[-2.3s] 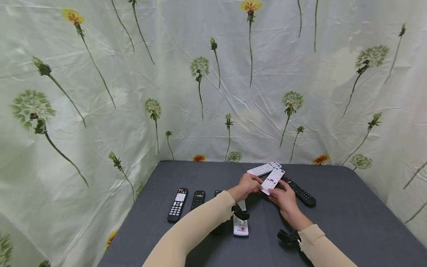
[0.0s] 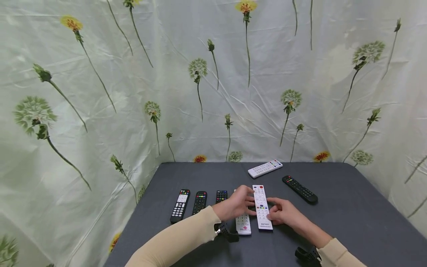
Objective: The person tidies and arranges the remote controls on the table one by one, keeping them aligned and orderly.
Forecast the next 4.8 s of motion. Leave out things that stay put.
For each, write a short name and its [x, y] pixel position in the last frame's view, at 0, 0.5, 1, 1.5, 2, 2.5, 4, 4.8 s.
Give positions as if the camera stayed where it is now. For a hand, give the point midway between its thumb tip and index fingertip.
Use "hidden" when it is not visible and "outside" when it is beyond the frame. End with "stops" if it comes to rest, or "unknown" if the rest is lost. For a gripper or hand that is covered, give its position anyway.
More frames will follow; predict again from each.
left hand: [252, 194] [252, 194] [254, 198] [253, 190] [255, 173] [254, 165] [256, 177] [258, 175]
right hand: [266, 210] [266, 212] [268, 212] [269, 203] [264, 184] [266, 172] stops

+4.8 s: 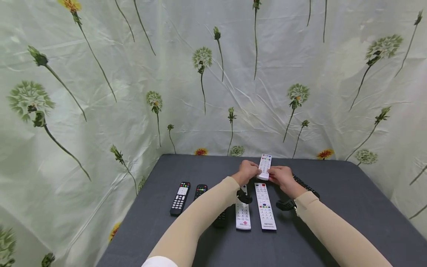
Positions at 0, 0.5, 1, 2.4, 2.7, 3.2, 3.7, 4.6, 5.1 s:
white remote with rounded end: [265, 167] [266, 167] [267, 167] [280, 194] [281, 198] [283, 205] [285, 206] stops
left hand: [260, 171] [261, 172] [262, 174] [276, 199] [274, 195] [276, 194] [278, 197] [288, 192] [298, 180]
right hand: [268, 170] [270, 170] [271, 170] [285, 197] [287, 201] [289, 208] [290, 211] [298, 199] [306, 180]

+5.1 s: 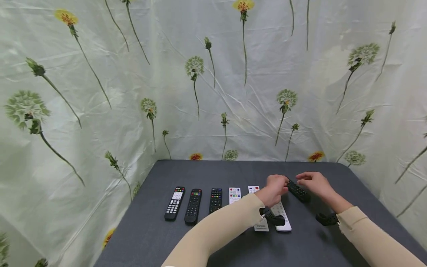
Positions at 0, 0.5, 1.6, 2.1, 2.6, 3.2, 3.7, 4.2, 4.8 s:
black remote with colored buttons: [295, 189] [295, 189] [295, 190] [295, 186] [298, 190] [299, 200] [298, 211] stops
left hand: [288, 181] [289, 178] [288, 178] [292, 180] [293, 183] [293, 192] [294, 198] stops
right hand: [297, 181] [298, 183] [297, 188] [298, 185] [301, 187] [303, 198] [300, 207] stops

